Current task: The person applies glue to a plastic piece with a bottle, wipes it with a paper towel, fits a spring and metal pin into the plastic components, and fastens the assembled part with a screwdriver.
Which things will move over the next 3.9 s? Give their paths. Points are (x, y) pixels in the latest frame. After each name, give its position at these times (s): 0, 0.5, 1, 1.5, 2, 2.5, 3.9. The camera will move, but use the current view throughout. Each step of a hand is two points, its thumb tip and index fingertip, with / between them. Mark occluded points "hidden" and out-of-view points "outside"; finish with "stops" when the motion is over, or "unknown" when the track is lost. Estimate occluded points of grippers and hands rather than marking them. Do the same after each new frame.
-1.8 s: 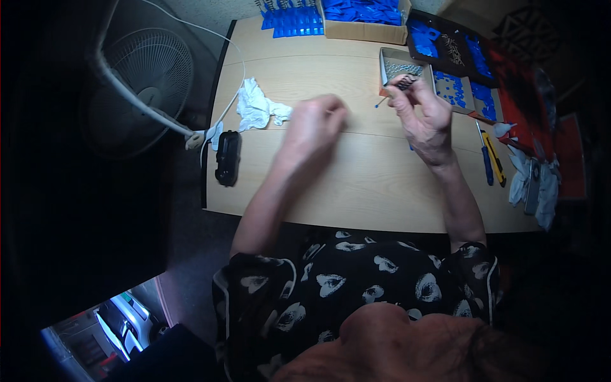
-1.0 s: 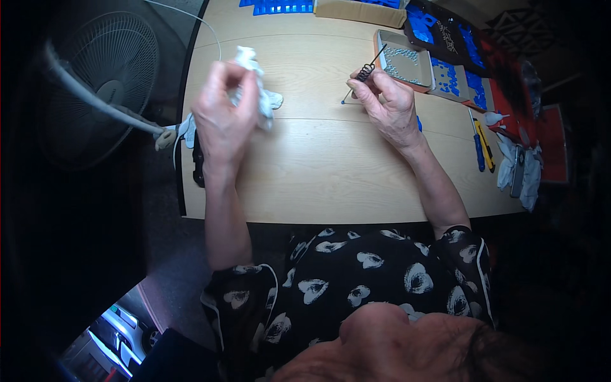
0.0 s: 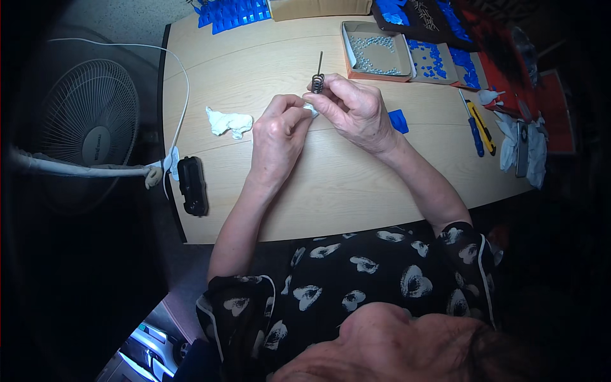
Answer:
metal rod with coil spring and blue tip: (317, 84) (316, 84) (314, 83) (316, 83) (315, 80) (438, 62) (428, 60)
crumpled white paper towel: (309, 110) (309, 111) (308, 109) (298, 76) (289, 87) (256, 93) (260, 93)
left hand: (310, 117)/(308, 113) (307, 118)/(308, 113) (308, 118)/(308, 112) (299, 96)/(301, 88) (289, 100)/(294, 96) (260, 106)/(267, 101) (258, 104)/(265, 99)
right hand: (312, 98)/(317, 86) (311, 102)/(317, 87) (310, 102)/(316, 87) (309, 102)/(315, 90) (310, 98)/(314, 90) (420, 67)/(424, 72) (421, 66)/(427, 74)

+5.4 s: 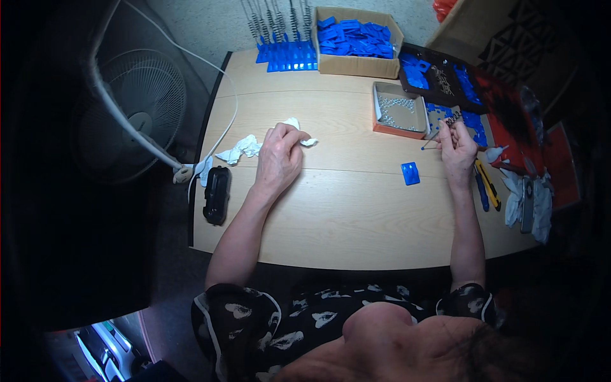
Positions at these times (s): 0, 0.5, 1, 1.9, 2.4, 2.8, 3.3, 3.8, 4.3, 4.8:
metal rod with coil spring and blue tip: (449, 122) (447, 121) (445, 119) (447, 119) (446, 120) (447, 119) (447, 120) (460, 155) (437, 184) (434, 183)
crumpled white paper towel: (297, 131) (295, 132) (295, 131) (295, 130) (294, 130) (294, 130) (295, 129) (278, 144) stops
left hand: (295, 145)/(304, 139) (294, 145)/(302, 140) (291, 145)/(300, 139) (292, 144)/(301, 139) (292, 144)/(301, 139) (291, 144)/(301, 139) (292, 144)/(301, 139) (323, 155)/(322, 139) (354, 186)/(351, 174) (352, 183)/(351, 176)
right hand: (440, 123)/(440, 131) (438, 124)/(439, 132) (436, 121)/(440, 132) (435, 122)/(441, 134) (436, 122)/(441, 135) (436, 123)/(441, 134) (437, 123)/(441, 135) (451, 154)/(441, 144) (429, 191)/(422, 173) (426, 189)/(421, 172)

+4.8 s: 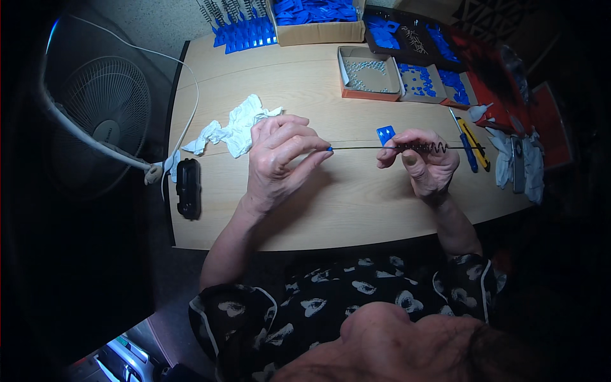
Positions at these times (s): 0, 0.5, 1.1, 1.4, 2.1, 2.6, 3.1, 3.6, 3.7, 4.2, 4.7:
metal rod with coil spring and blue tip: (416, 147) (419, 106) (410, 108) (413, 120) (417, 91) (413, 82) stops
blue rectangular plastic plate: (386, 135) (386, 135) (386, 135) (386, 135) (386, 135) (386, 135) (386, 135) (387, 136) (386, 135) (370, 113) (374, 114)
left hand: (326, 155)/(323, 148) (317, 146)/(319, 132) (348, 118)/(340, 88) (345, 118)/(337, 88) (340, 115)/(338, 96) (341, 115)/(338, 101) (350, 119)/(343, 120) (384, 152)/(376, 126) (383, 150)/(377, 125) (372, 127)/(364, 106) (377, 128)/(374, 107)
right hand: (407, 155)/(400, 136) (421, 118)/(415, 107) (413, 114)/(400, 99) (414, 114)/(402, 98) (416, 100)/(421, 107) (415, 89)/(424, 96) (431, 126)/(437, 138) (426, 129)/(430, 136) (423, 129)/(429, 136) (443, 99)/(444, 99) (436, 49)/(443, 47)

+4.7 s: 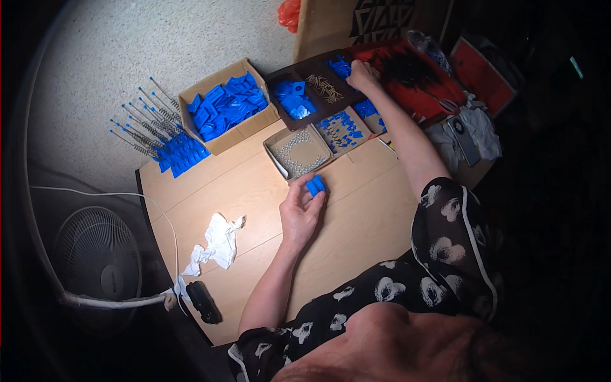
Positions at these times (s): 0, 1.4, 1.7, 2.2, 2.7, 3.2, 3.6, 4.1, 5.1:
narrow blue plastic lever: hidden (336, 177) (331, 186) (329, 188) (327, 190) (328, 196) (322, 198) (321, 193) (323, 201)
small metal spring pin: hidden hidden hidden hidden hidden hidden hidden (331, 90) (333, 201)
right hand: (348, 77)/(353, 70) (342, 180)/(340, 170) (336, 190)/(336, 184) (334, 199)/(332, 195) (331, 204)/(328, 197) (330, 90)/(329, 84) (323, 91)/(324, 91) (334, 95)/(333, 92) (332, 201)/(331, 194)

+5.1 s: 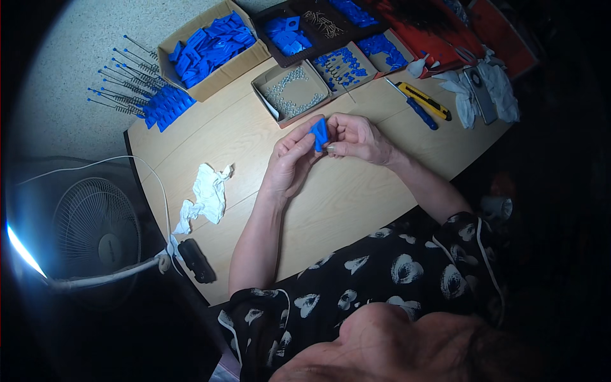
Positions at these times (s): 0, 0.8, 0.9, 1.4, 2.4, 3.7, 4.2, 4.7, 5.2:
blue rectangular plastic plate: (320, 133) (308, 127) (294, 127) (303, 131) (277, 125) (322, 132) stops
narrow blue plastic lever: (319, 146) (312, 140) (298, 141) (308, 144) (286, 138) (328, 145) (329, 142) (329, 141) (327, 129)
small metal spring pin: (330, 146) (333, 126) (336, 122) (336, 126) (317, 137) (333, 130) (338, 126) (338, 129) (336, 125)
left hand: (311, 134)/(321, 119) (304, 132)/(307, 112) (290, 131)/(292, 109) (301, 137)/(299, 112) (271, 132)/(268, 109) (323, 141)/(317, 116) (336, 153)/(318, 114) (336, 153)/(323, 119) (334, 146)/(323, 125)
right hand: (329, 146)/(328, 139) (336, 130)/(330, 122) (341, 129)/(336, 118) (345, 131)/(348, 126) (326, 135)/(314, 131) (336, 129)/(333, 125) (344, 124)/(337, 119) stops

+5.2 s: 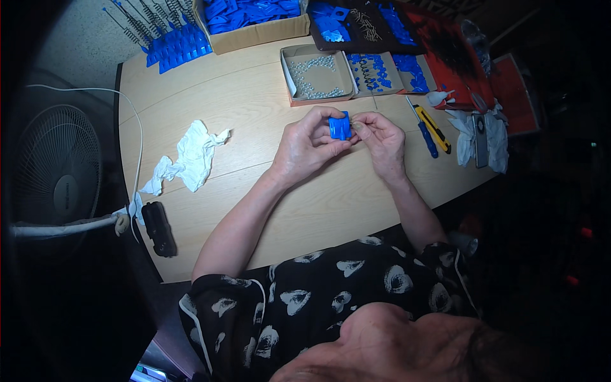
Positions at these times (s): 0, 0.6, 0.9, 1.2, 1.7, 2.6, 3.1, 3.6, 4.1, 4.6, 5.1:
narrow blue plastic lever: (345, 124) (344, 131) (344, 133) (348, 133) (347, 140) (344, 141) (341, 143) (339, 143) (344, 141) (342, 139) (333, 133)
left hand: (346, 143)/(341, 119) (347, 149)/(338, 125) (347, 151)/(339, 125) (342, 146)/(340, 124) (338, 142)/(339, 127) (338, 138)/(339, 126) (337, 139)/(338, 123) (337, 137)/(336, 118) (347, 153)/(340, 117) (348, 151)/(339, 115) (337, 146)/(334, 103)

